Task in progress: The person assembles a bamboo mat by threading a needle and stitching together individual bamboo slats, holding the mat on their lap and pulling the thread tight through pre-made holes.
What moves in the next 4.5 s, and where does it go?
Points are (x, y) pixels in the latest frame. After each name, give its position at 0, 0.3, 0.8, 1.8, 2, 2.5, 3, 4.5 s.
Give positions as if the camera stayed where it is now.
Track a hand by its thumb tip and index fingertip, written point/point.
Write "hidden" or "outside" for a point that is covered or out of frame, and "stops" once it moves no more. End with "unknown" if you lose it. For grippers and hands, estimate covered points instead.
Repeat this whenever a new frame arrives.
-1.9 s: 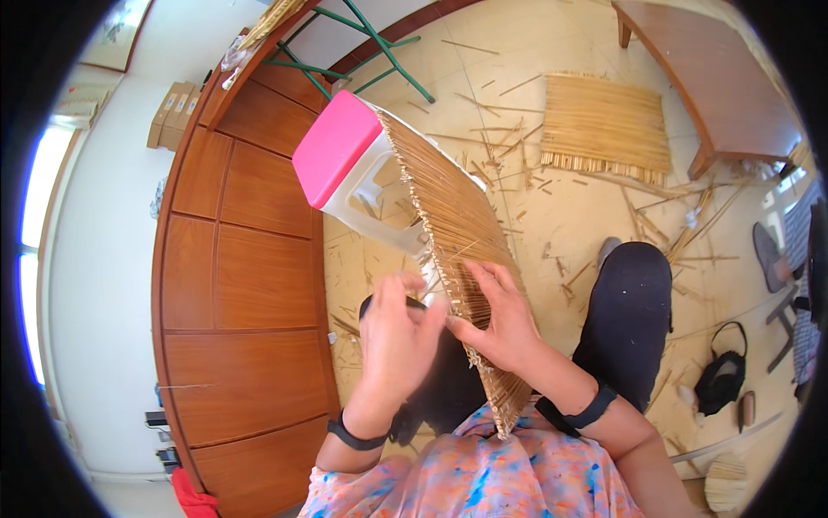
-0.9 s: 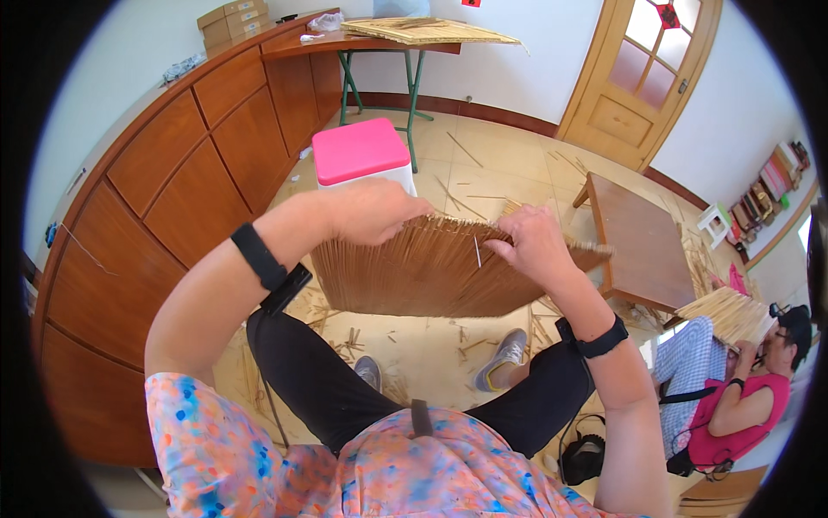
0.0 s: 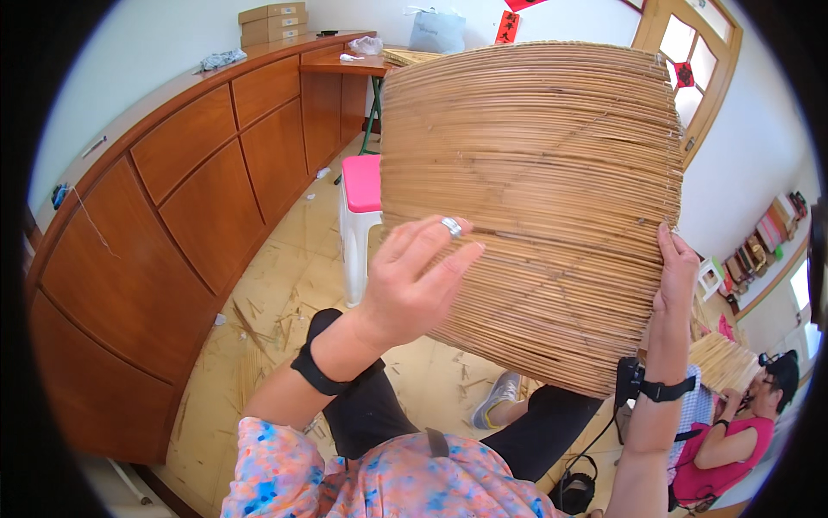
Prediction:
large stitched bamboo mat: (530, 201) (509, 224) (459, 276) (465, 290) (467, 292) (471, 305) (459, 302) (476, 293)
metal needle with white thread: hidden hidden hidden (529, 321) (534, 320) (506, 236) (432, 43) (528, 320)
left hand: (455, 260)/(476, 245) (418, 253)/(441, 223) (480, 295)/(495, 276) (522, 322)/(528, 317) (526, 319)/(529, 318) (498, 194)/(503, 207) (428, 9)/(445, 29) (505, 321)/(510, 321)
right hand: (660, 224)/(647, 228) (613, 240)/(601, 244) (531, 294)/(522, 306) (531, 321)/(515, 336) (532, 322)/(519, 337) (537, 325)/(529, 342) (535, 317)/(526, 335) (520, 332)/(518, 336)

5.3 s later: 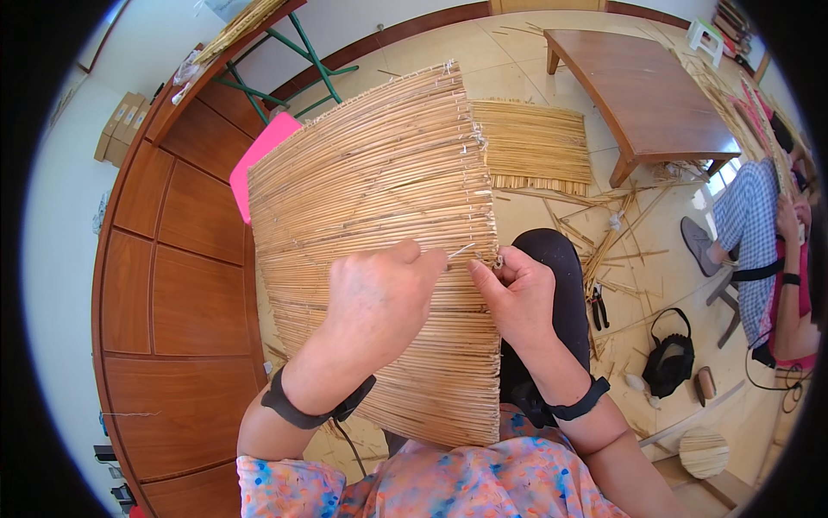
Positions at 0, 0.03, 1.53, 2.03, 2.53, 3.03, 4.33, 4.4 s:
large stitched bamboo mat: (382, 243) (382, 243) (323, 223) (355, 366) (290, 348) (315, 352) stops
metal needle with white thread: (459, 251) (459, 251) outside (381, 387) (332, 382) (323, 416) hidden hidden
left hand: (422, 270)/(434, 260) (421, 270)/(433, 260) outside (366, 399)/(370, 391) (326, 399)/(324, 387) (318, 420)/(316, 412) (320, 423)/(323, 412) (320, 425)/(323, 413)
right hand: (471, 265)/(480, 274) (470, 264)/(480, 275) (601, 451)/(641, 432) (416, 387)/(414, 373) (345, 392)/(340, 378) (339, 422)/(324, 386) (349, 425)/(321, 391) (347, 425)/(326, 391)

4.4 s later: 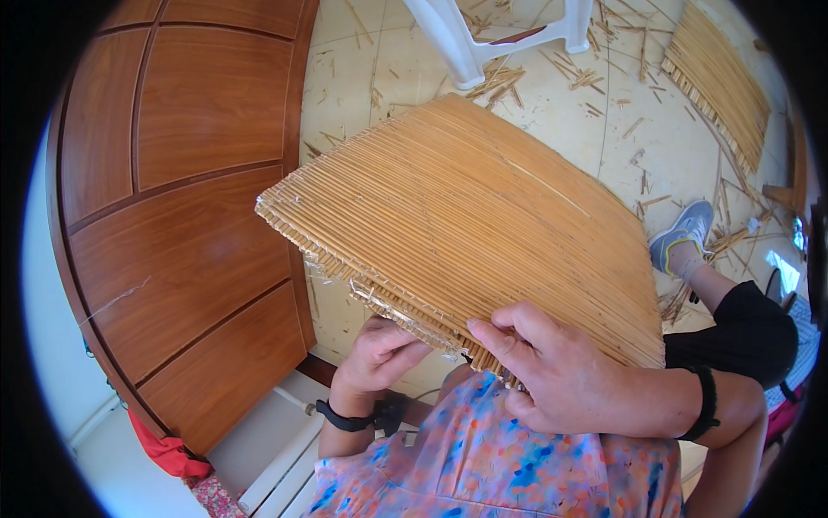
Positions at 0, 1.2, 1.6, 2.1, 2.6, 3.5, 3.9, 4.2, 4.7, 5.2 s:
large stitched bamboo mat: (479, 233) (482, 234) (486, 236) (498, 241) (541, 257) (803, 234) (752, 268) (762, 265) (758, 265) (755, 277)
metal needle with white thread: hidden hidden hidden (474, 289) (537, 288) (737, 259) (776, 250) (780, 281) (783, 286) (776, 188)
left hand: (429, 345)/(441, 331) (426, 335)/(434, 326) (425, 339)/(428, 336) (441, 327)/(447, 316) (426, 280)/(456, 240) (763, 242)/(754, 229) (751, 304)/(744, 290) (771, 281)/(775, 278) (782, 278)/(781, 282) (774, 202)/(777, 196)
right hand: (512, 391)/(486, 323) (509, 392)/(478, 330) (512, 390)/(487, 328) (518, 380)/(489, 324) (587, 355)/(549, 310) (800, 219)/(778, 231) (790, 262)/(783, 278) (780, 303)/(783, 302) (776, 320)/(797, 306) (777, 320)/(790, 311)

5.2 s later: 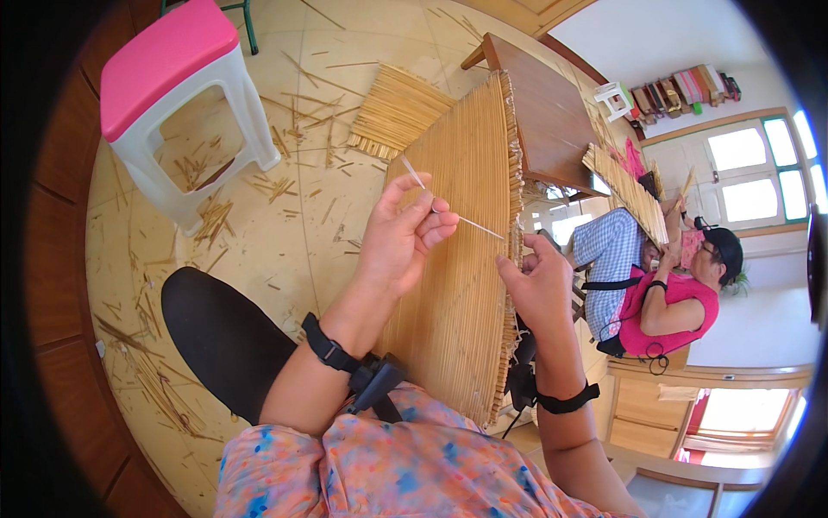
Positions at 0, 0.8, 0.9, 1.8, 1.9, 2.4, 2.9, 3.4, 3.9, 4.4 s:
large stitched bamboo mat: (453, 253) (444, 245) (446, 241) (442, 212) (444, 210) (450, 231) (457, 234) (457, 229) stops
metal needle with white thread: (414, 175) (171, 146) (170, 151) (201, 163) (173, 158) (80, 185) (476, 231) (498, 236) stops
left hand: (415, 186)/(420, 180) (170, 155)/(177, 149) (165, 159)/(173, 154) (204, 176)/(214, 184) (169, 177)/(179, 183) (77, 203)/(85, 195) (450, 245)/(457, 234) (468, 252)/(475, 243) (474, 255)/(480, 244) (476, 254)/(482, 244)
right hand: (501, 261)/(519, 244) (500, 259)/(510, 248) (501, 259)/(510, 248) (411, 288)/(430, 252) (411, 291)/(432, 241) (458, 283)/(464, 230) (511, 282)/(513, 239) (517, 289)/(516, 251) stops

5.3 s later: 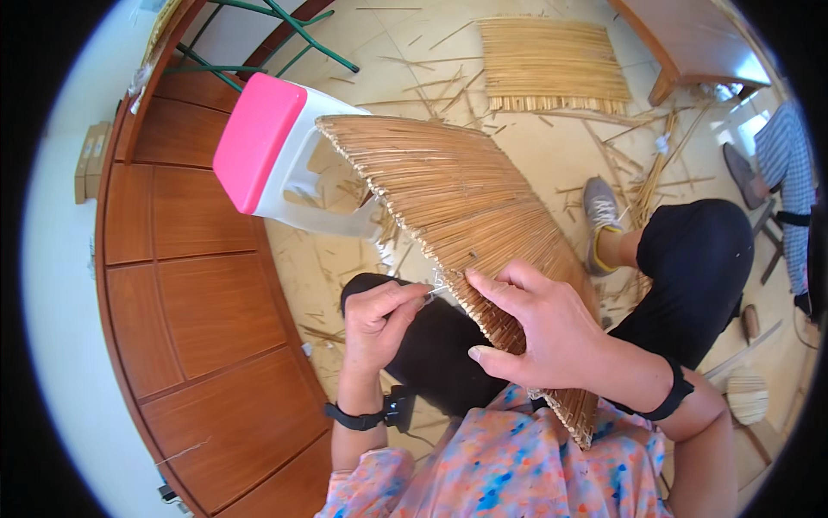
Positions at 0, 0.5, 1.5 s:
large stitched bamboo mat: (485, 240) (494, 234) (489, 223)
metal needle with white thread: (436, 289) (426, 283) (418, 287)
left hand: (416, 299)/(426, 288) (409, 292)/(417, 282) (402, 297)/(409, 292)
right hand: (485, 348)/(478, 274) (488, 290)/(472, 268) (490, 302)/(464, 268)

